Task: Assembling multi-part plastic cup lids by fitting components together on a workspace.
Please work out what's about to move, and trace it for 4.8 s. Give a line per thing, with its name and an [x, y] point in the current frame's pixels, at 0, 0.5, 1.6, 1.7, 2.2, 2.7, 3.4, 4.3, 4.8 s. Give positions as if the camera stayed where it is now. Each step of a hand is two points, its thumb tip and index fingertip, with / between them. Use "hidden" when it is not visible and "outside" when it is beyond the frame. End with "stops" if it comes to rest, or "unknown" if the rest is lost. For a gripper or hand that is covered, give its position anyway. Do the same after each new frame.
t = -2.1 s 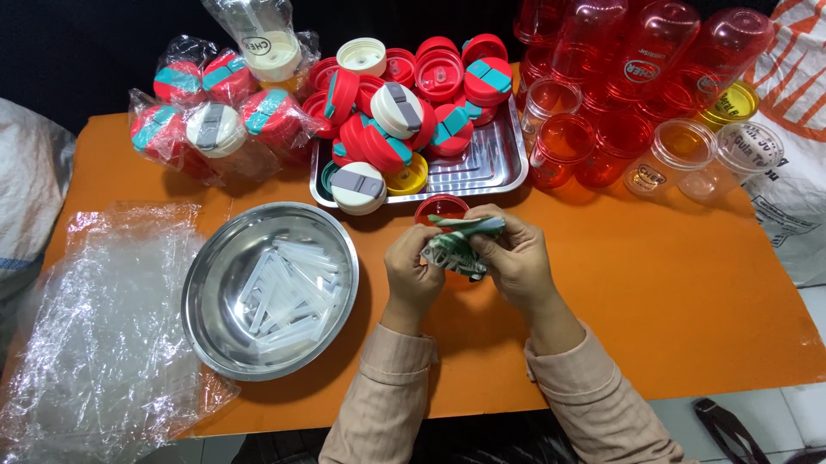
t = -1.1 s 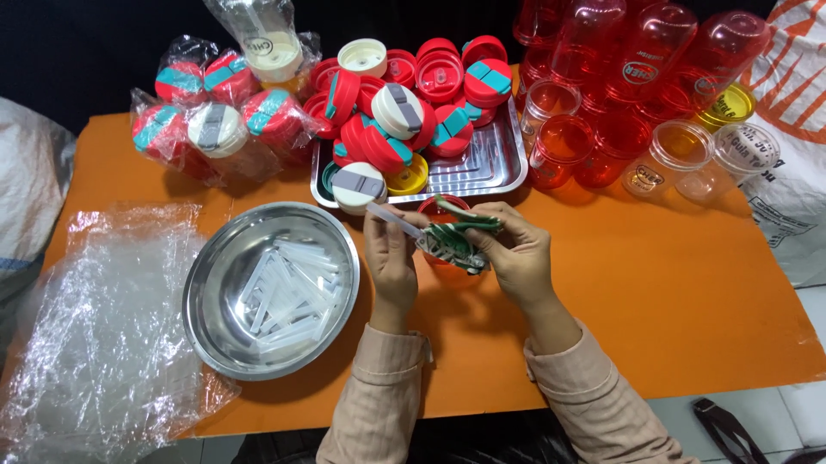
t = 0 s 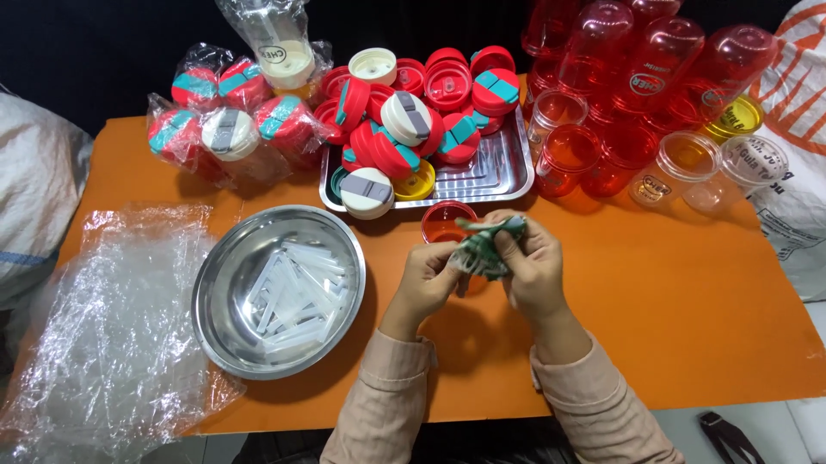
green patterned cloth: [488, 247] [507, 249] [471, 245] [453, 252] [492, 241] [502, 247] [451, 284] [488, 262] [482, 291]
translucent plastic straw: hidden [462, 245] [431, 258] [471, 230] [455, 255] hidden [406, 228] [470, 273] [460, 274]
red transparent cup: [449, 229] [449, 229] [449, 229] [449, 229] [449, 229] [449, 229] [432, 239] [415, 264] [415, 264]
left hand: [472, 253]/[471, 283] [458, 238]/[462, 248] [463, 240]/[475, 250] [453, 241]/[463, 253] [466, 243]/[468, 272] [461, 247]/[466, 253] [396, 231]/[412, 239] [491, 259]/[474, 269] [458, 275]/[448, 284]
right hand: [495, 227]/[490, 223] [515, 224]/[503, 232] [491, 233]/[492, 220] [463, 247]/[469, 231] [510, 218]/[502, 219] [522, 219]/[509, 214] [446, 264]/[430, 250] [491, 250]/[484, 240] [471, 265]/[465, 259]

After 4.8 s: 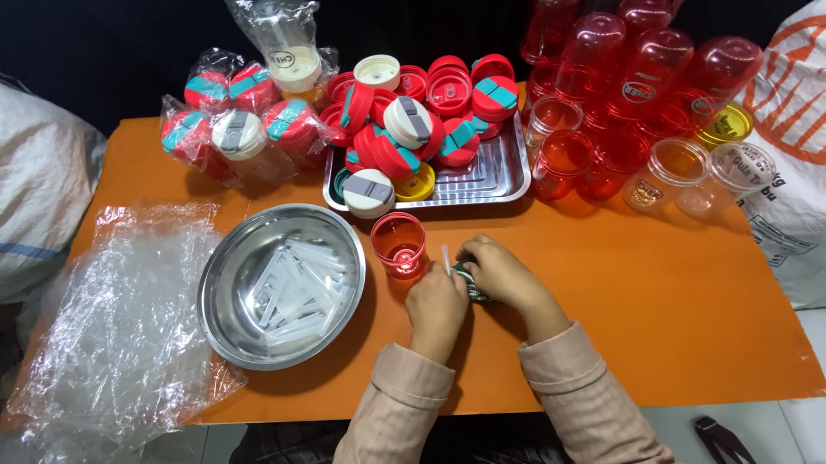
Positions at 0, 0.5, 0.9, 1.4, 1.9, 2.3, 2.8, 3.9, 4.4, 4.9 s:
green patterned cloth: [470, 281] [481, 275] [511, 299] [511, 299] [511, 299] [511, 299] [511, 299] [482, 274] [490, 258] [512, 230]
translucent plastic straw: [447, 262] [435, 269] stops
red lid with teal flap: [456, 142] [456, 142] [456, 142] [457, 164] [459, 174] [469, 172] [467, 186] [465, 219] stops
left hand: [455, 274]/[444, 283] [445, 278]/[439, 296] [467, 261]/[454, 282] [481, 242]/[471, 212] [489, 248]/[477, 222] [483, 234]/[457, 205] [455, 219]/[436, 196] [434, 204]/[466, 190] stops
right hand: [467, 265]/[462, 259] [481, 252]/[471, 251] [473, 244]/[468, 233] [470, 200]/[457, 178] [464, 184]/[458, 171] [478, 180]/[471, 173] [484, 194]/[475, 187] [475, 259]/[484, 261] [476, 269]/[478, 253] [527, 221]/[510, 205]

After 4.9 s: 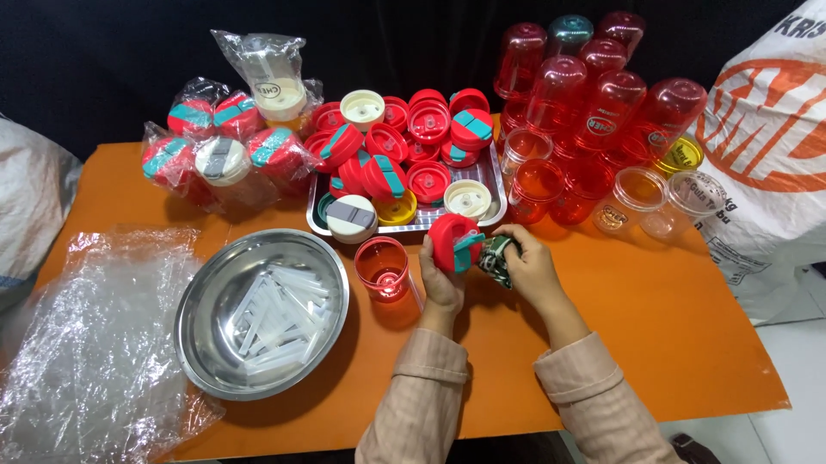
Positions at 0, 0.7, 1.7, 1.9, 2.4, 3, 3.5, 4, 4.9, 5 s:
green patterned cloth: [496, 258] [496, 229] [487, 260] [483, 262] [491, 270] [493, 278] [498, 281] [539, 262] [476, 253] [472, 255]
red lid with teal flap: [456, 244] [466, 249] [469, 261] [466, 262] [471, 264] [466, 263] [463, 261] [460, 255] stops
left hand: [424, 235]/[452, 219] [450, 245]/[461, 220] [450, 241]/[476, 247] [445, 238]/[473, 249] [453, 244]/[472, 253] [440, 243]/[459, 228] [431, 240]/[462, 231] [425, 240]/[465, 221] [453, 245]/[461, 231] [451, 244]/[454, 228]
right hand: [509, 248]/[492, 232] [525, 227]/[520, 216] [472, 257]/[469, 239] [467, 258]/[459, 246] [480, 253]/[470, 244] [488, 252]/[475, 247] [489, 247]/[477, 243] [530, 241]/[538, 237] [487, 270]/[457, 259] [484, 272]/[453, 264]

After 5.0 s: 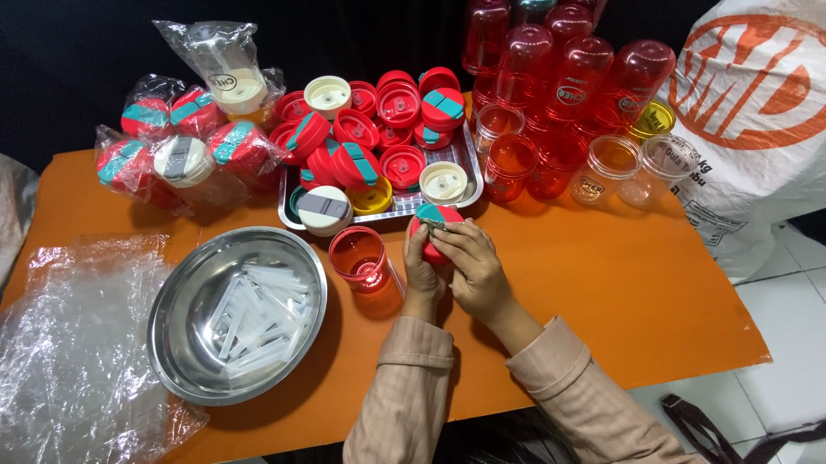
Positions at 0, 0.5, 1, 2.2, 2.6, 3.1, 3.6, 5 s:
green patterned cloth: [436, 228] [439, 244] [429, 244] [450, 222] [444, 232] [443, 239] [427, 229] [467, 260]
left hand: [429, 225]/[432, 208] [424, 221]/[432, 207] [405, 221]/[420, 212] [429, 224]/[439, 213] [411, 223]/[423, 212] [414, 218]/[421, 215] [406, 223]/[419, 202] [407, 220]/[415, 199]
right hand: [462, 250]/[431, 243] [463, 249]/[438, 252] [452, 255]/[424, 259] [479, 252]/[443, 216] [475, 251]/[438, 241] [471, 248]/[441, 244] [461, 255]/[428, 235] [481, 239]/[455, 219]

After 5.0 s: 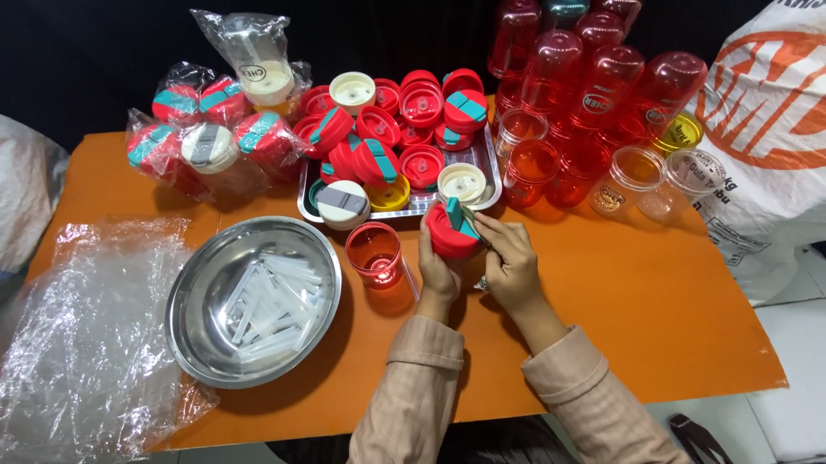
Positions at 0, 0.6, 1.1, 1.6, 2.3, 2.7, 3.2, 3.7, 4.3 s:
green patterned cloth: [481, 264] [494, 259] [493, 262] [512, 248] [501, 258] [505, 253] [511, 260] [477, 242] [474, 279]
red lid with teal flap: [454, 229] [463, 228] [477, 225] [461, 220] [462, 233] [464, 235] [461, 235] [455, 237] [454, 240]
left hand: [423, 222]/[433, 201] [449, 226]/[446, 206] [471, 234]/[451, 212] [478, 238]/[439, 204] [451, 231]/[444, 210] [453, 225]/[447, 212] [451, 219]/[443, 214] [451, 221]/[437, 217] [423, 226]/[433, 221]
right hand: [497, 245]/[472, 223] [487, 250]/[481, 218] [499, 243]/[499, 203] [509, 224]/[511, 217] [487, 239]/[484, 233] [495, 235]/[493, 230] [511, 236]/[512, 236] [474, 251]/[469, 247] [464, 255]/[452, 251]

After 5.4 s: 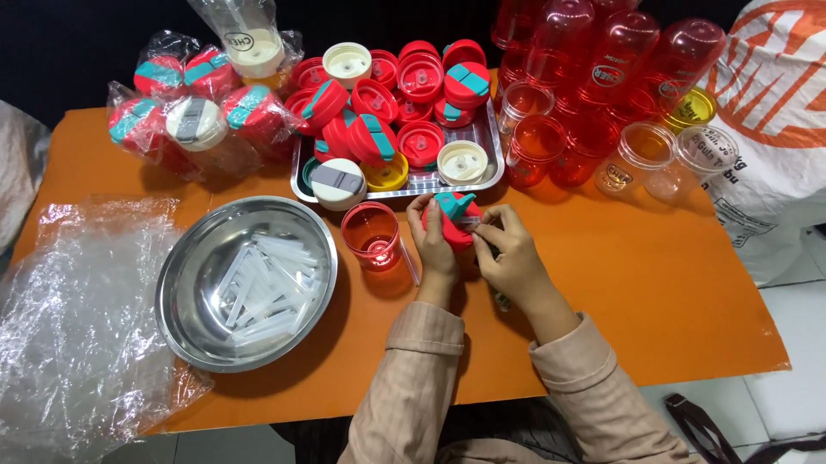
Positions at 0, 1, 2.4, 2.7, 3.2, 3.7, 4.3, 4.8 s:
green patterned cloth: [494, 271] [509, 250] [508, 263] [506, 261] [511, 259] [519, 246] [509, 225] [523, 236]
red lid with teal flap: [453, 219] [461, 220] stops
left hand: [433, 202]/[431, 197] [444, 199]/[442, 197] [460, 202]/[455, 205] [465, 203]/[455, 211] [471, 217]/[452, 208] [479, 224]/[456, 209] [481, 224]/[459, 209] [472, 224]/[448, 210]
right hand: [473, 235]/[470, 236] [517, 207]/[503, 206] [489, 233]/[479, 224] [492, 228]/[482, 220] [492, 228]/[482, 222] [489, 215]/[486, 209] [483, 209]/[483, 209] [489, 205]/[493, 203]

